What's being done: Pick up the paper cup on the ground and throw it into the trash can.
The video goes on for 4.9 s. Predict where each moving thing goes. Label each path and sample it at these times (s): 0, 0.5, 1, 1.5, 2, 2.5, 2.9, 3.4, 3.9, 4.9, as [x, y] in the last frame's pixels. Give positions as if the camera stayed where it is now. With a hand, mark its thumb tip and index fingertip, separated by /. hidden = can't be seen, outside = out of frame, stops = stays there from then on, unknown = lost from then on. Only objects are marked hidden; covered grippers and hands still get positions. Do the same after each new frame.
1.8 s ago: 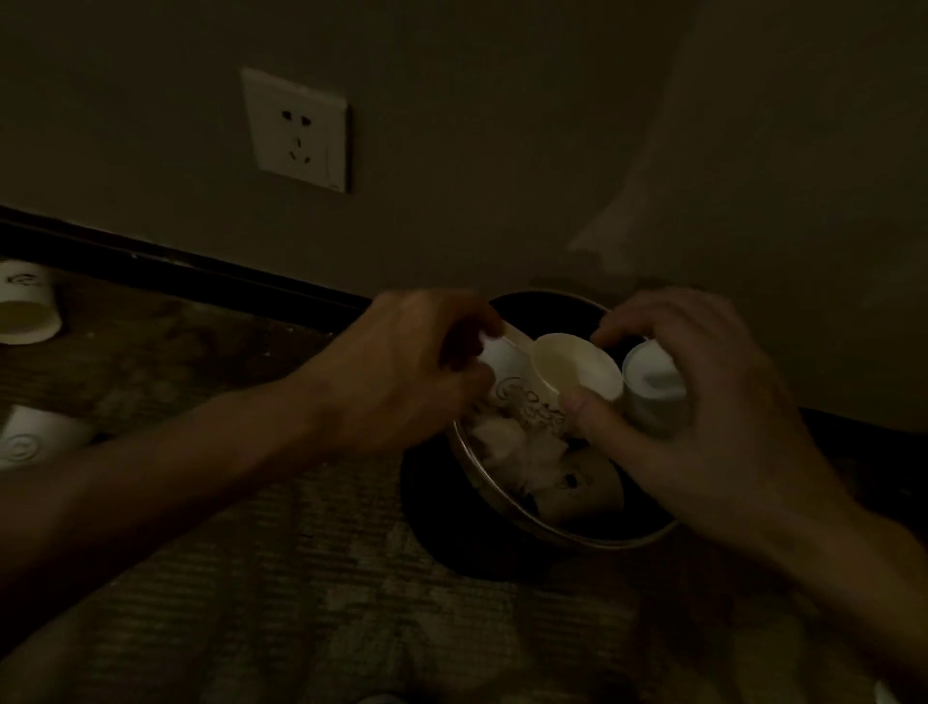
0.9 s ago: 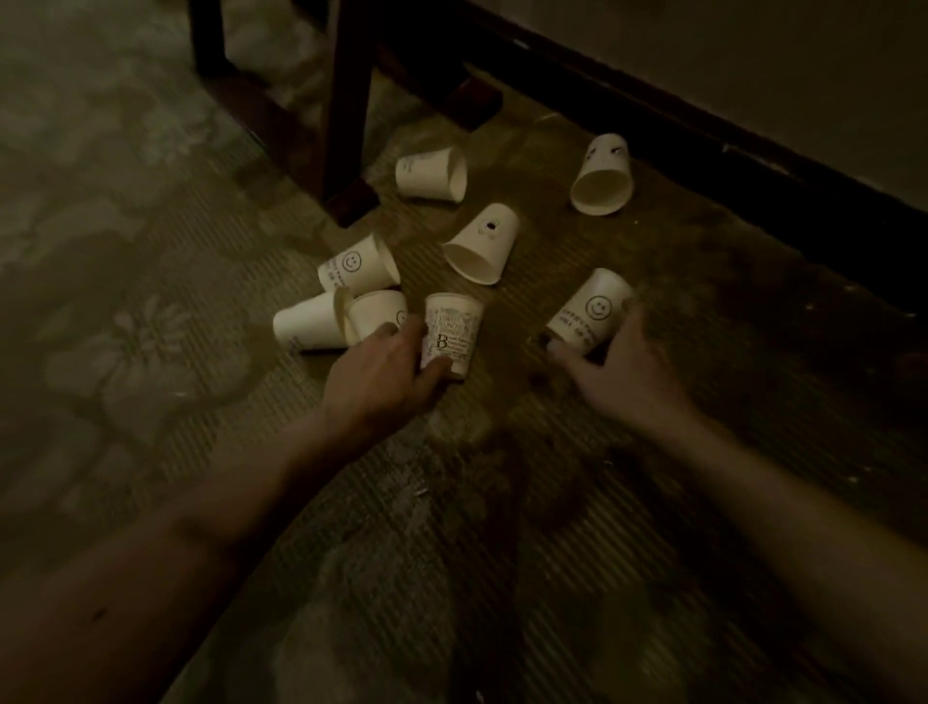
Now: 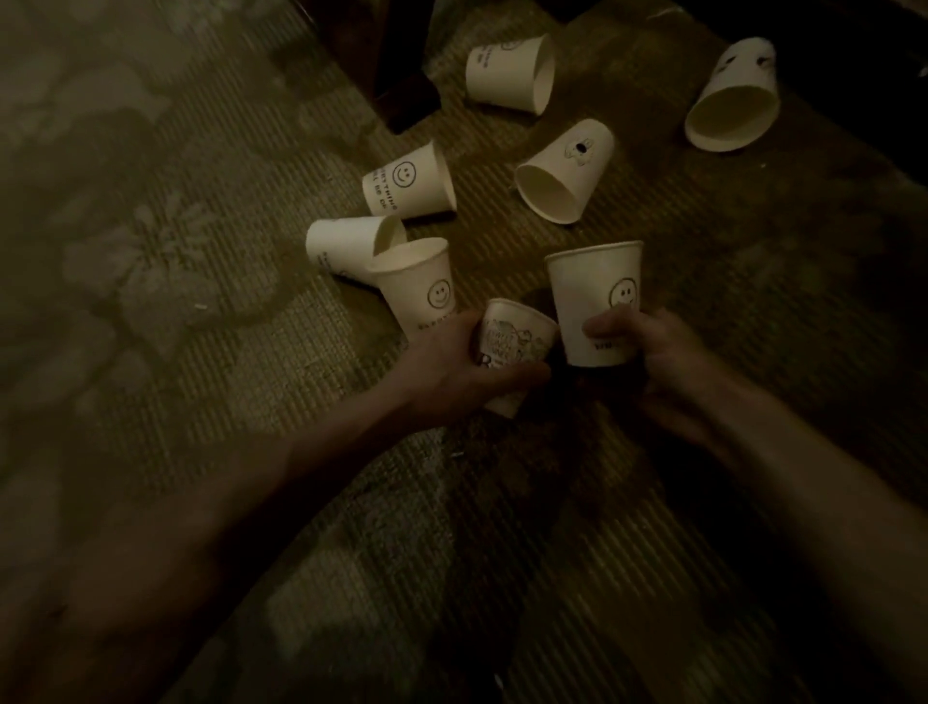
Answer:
smiley paper cup: [596, 302] [552, 314] [541, 314] [517, 335] [590, 337] hidden hidden hidden hidden hidden
doodle-printed paper cup: [510, 353] [480, 395] [480, 395] [469, 431] [521, 400] hidden hidden hidden hidden hidden
smiley paper cup: [418, 287] [394, 312] [383, 309] [396, 518] [441, 492] hidden hidden hidden hidden hidden
left hand: [543, 367]/[509, 327] [415, 313]/[363, 291] [366, 308]/[340, 267] [488, 418]/[469, 382] [510, 340]/[492, 377] unknown
right hand: [576, 318]/[572, 308] [536, 323]/[528, 333] [521, 324]/[518, 328] [495, 346]/[495, 344] [572, 350]/[547, 358] unknown

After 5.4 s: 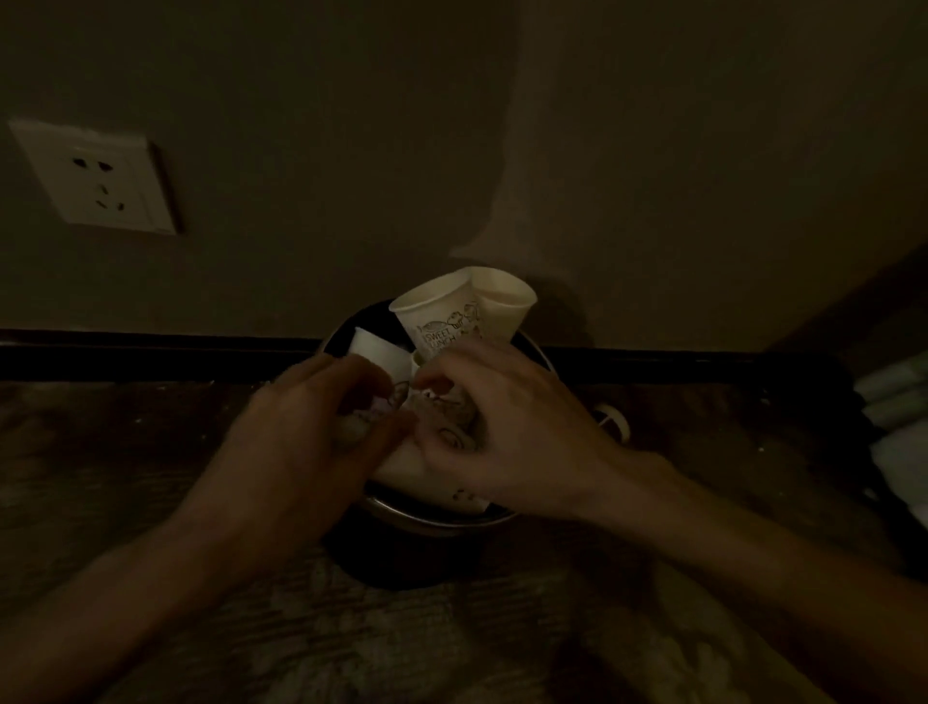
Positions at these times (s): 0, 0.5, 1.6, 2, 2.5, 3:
smiley paper cup: [428, 464] [454, 462] stops
left hand: [410, 420]/[404, 401] outside outside outside outside outside
right hand: [401, 431]/[408, 392] outside outside outside outside outside

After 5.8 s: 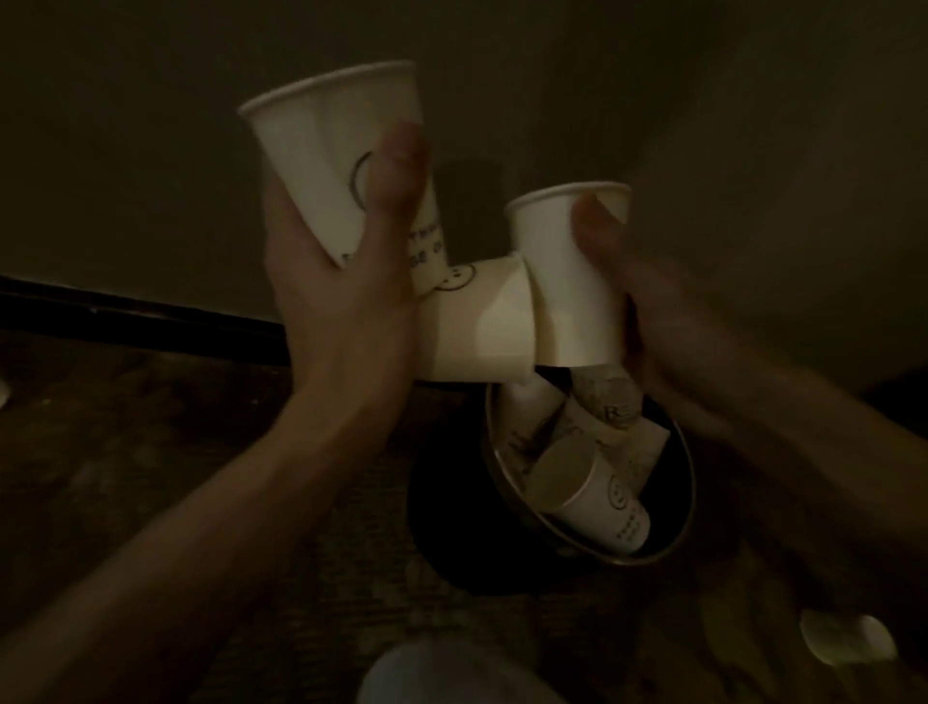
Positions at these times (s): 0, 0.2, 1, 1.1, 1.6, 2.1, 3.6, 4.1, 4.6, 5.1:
smiley paper cup: hidden [517, 253] [533, 324] [521, 312] [609, 343] [584, 368] hidden hidden hidden hidden
smiley paper cup: hidden [617, 366] [606, 429] [584, 471] [584, 471] [584, 471] hidden hidden hidden hidden
paper cup with bear drawing: hidden [697, 336] [672, 442] [673, 442] [715, 500] [715, 500] hidden hidden hidden hidden

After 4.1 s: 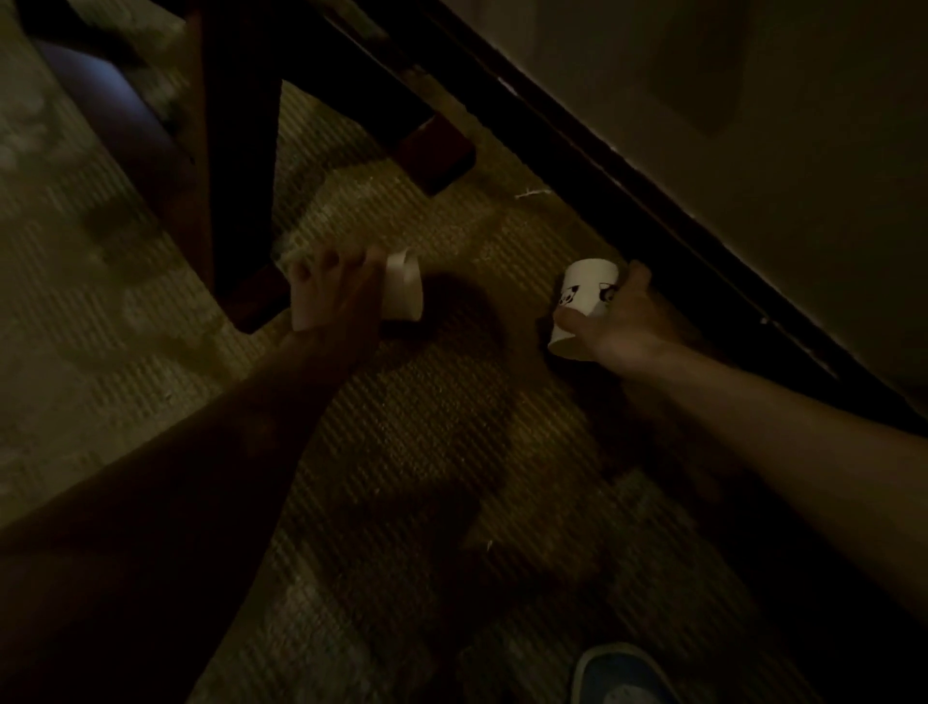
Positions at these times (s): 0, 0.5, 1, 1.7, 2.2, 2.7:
smiley paper cup: [377, 287] [286, 530] outside hidden hidden hidden
panda paper cup: [584, 306] [361, 447] outside hidden hidden hidden
left hand: [386, 322]/[376, 252] [316, 553]/[303, 512] outside unknown
right hand: [557, 309]/[627, 263] [344, 438]/[377, 385] outside unknown

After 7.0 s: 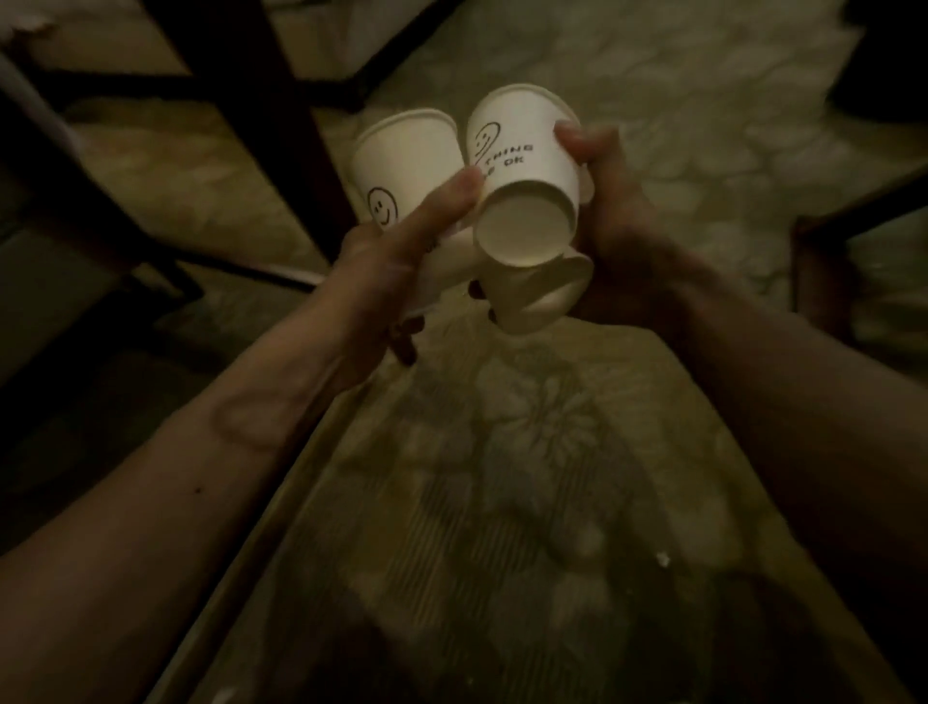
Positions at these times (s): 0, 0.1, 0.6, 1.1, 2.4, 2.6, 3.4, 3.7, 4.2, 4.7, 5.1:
smiley paper cup: [412, 177] [451, 69] hidden hidden hidden outside outside outside outside outside outside
panda paper cup: [538, 290] [596, 217] hidden hidden hidden outside outside outside outside outside outside
smiley paper cup: [522, 174] [593, 68] hidden hidden hidden outside outside outside outside outside outside
white tissue: [439, 276] [493, 156] hidden hidden hidden hidden outside outside outside outside outside
left hand: [474, 181]/[470, 229] [553, 16]/[542, 116] unknown
right hand: [544, 135]/[469, 199] outside/[521, 108] unknown

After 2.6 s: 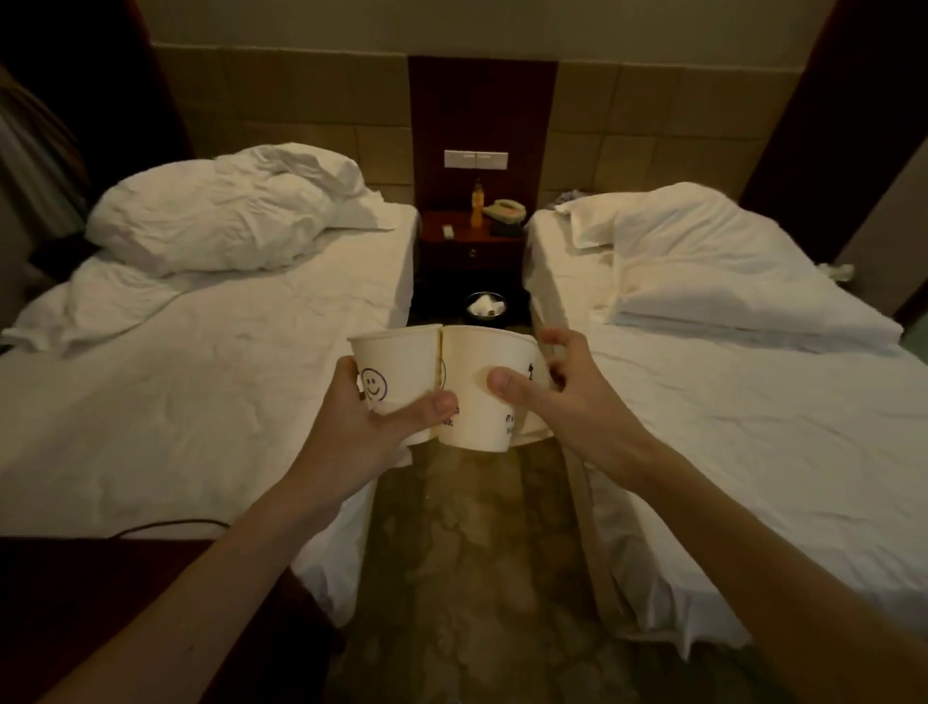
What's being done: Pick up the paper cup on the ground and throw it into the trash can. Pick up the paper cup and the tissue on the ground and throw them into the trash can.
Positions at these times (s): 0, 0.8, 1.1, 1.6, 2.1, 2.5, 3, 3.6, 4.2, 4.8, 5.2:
smiley paper cup: [397, 382] [488, 217] [476, 245] [477, 233] [472, 269] [477, 302] [475, 313] stops
panda paper cup: [536, 418] [548, 221] [521, 235] [505, 229] [495, 263] [499, 295] [497, 304] [495, 305] [495, 306] hidden hidden
smiley paper cup: [483, 388] [525, 219] [504, 244] [498, 237] [490, 276] [492, 308] [486, 319] [480, 323] stops
white tissue: [399, 456] [508, 211] [486, 230] [479, 214] [475, 250] [477, 287] [476, 301] [476, 306] [478, 311] [489, 294] [492, 252]
left hand: [447, 406]/[398, 352] [521, 188]/[499, 183] [500, 206]/[480, 219] [489, 201]/[479, 208] [484, 241]/[475, 250] [485, 283]/[480, 284] [485, 294]/[472, 297] [477, 302]/[473, 300] [476, 309]/[477, 309] [486, 290]/[488, 293] [498, 249]/[490, 247]
right hand: [494, 382]/[534, 316] [539, 175]/[543, 191] [511, 199]/[516, 216] [500, 199]/[507, 215] [491, 239]/[498, 256] [493, 278]/[503, 287] [492, 291]/[501, 297] [490, 294]/[496, 298] [474, 307]/[480, 309] [488, 293]/[491, 295] [502, 254]/[501, 257]

